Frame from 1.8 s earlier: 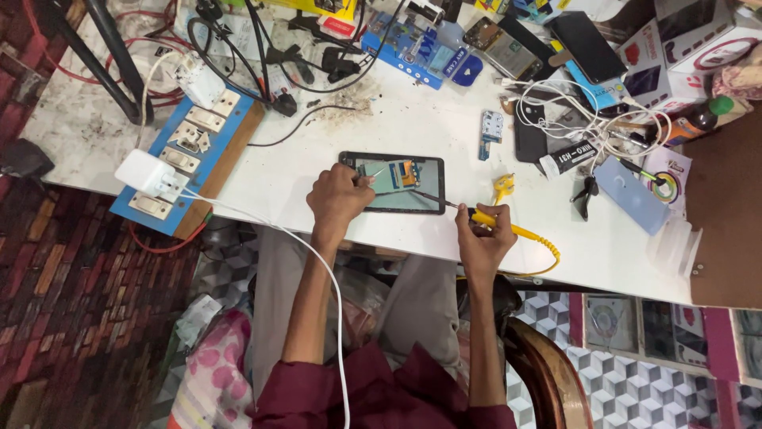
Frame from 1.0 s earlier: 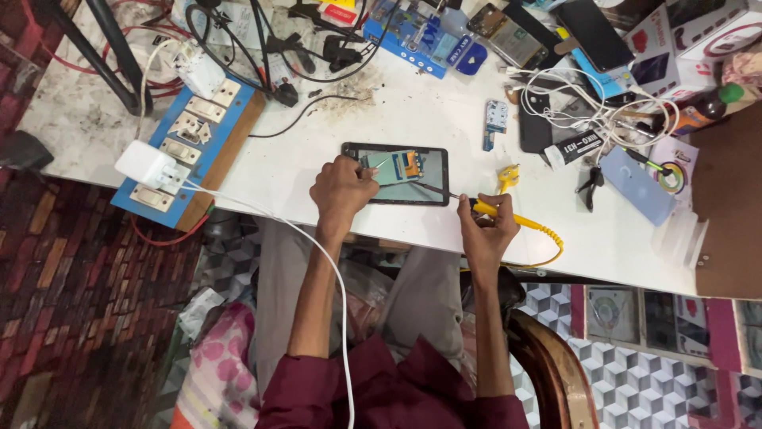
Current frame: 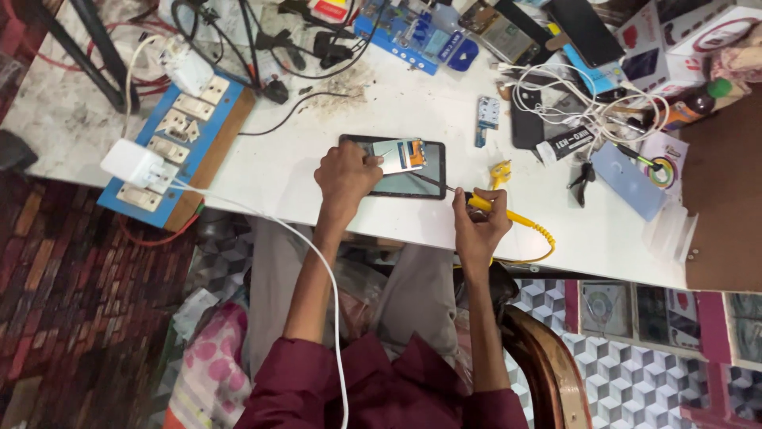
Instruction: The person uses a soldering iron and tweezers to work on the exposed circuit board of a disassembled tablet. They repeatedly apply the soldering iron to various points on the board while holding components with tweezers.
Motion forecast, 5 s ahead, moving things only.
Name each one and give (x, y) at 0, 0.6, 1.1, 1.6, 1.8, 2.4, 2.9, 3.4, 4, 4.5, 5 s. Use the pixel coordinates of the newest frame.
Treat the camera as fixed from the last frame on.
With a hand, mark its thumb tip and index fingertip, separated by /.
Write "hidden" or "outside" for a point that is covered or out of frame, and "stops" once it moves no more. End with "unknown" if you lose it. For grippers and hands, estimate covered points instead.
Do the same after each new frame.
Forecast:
metal tweezers: (376, 158) (391, 149) (390, 150) (389, 151) (390, 149) (388, 150) (389, 150) (389, 152) (392, 155) (389, 151) (389, 148)
left hand: (379, 160)/(366, 168) (386, 153)/(379, 175) (389, 156)/(382, 177) (388, 154)/(380, 175) (389, 155)/(379, 175) (387, 154)/(376, 175) (388, 156)/(376, 173) (386, 156)/(376, 165) (387, 159)/(375, 171) stops

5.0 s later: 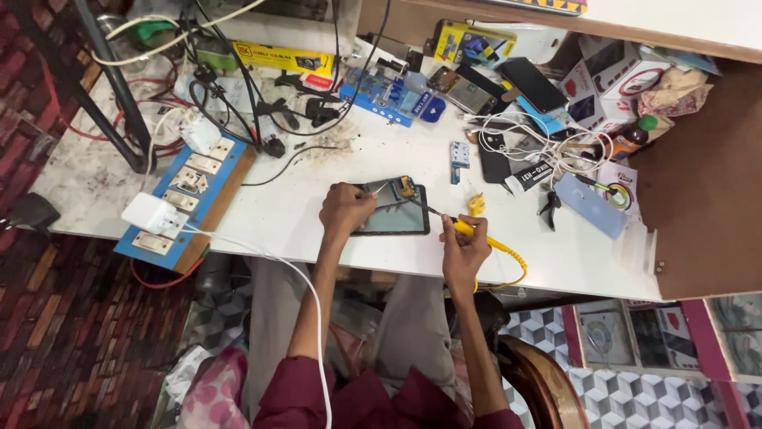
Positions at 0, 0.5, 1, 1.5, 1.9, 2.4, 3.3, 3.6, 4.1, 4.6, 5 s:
metal tweezers: (377, 191) (368, 206) (384, 236) (328, 210) (331, 209) (322, 215) (364, 271) (375, 285) (361, 199) (361, 199) (369, 202)
left hand: (374, 194)/(366, 215) (372, 207)/(384, 222) (377, 248)/(380, 244) (325, 208)/(350, 229) (298, 209)/(375, 190) (364, 212)/(367, 183) (362, 321)/(360, 309) (385, 285)/(375, 277) (353, 212)/(350, 207) (350, 209)/(350, 206) (361, 202)/(356, 210)

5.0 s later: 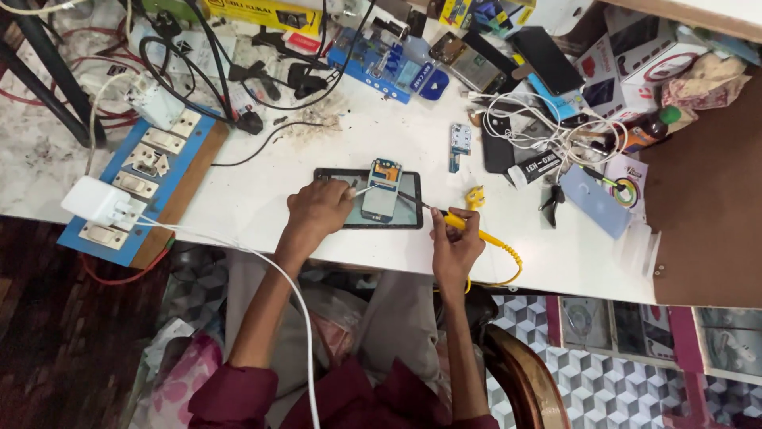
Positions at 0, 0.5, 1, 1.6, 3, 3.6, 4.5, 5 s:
phone display panel with orange flex cable: (381, 191) (373, 191) (365, 188) (383, 186) (381, 188) (380, 176) (382, 177) (384, 183)

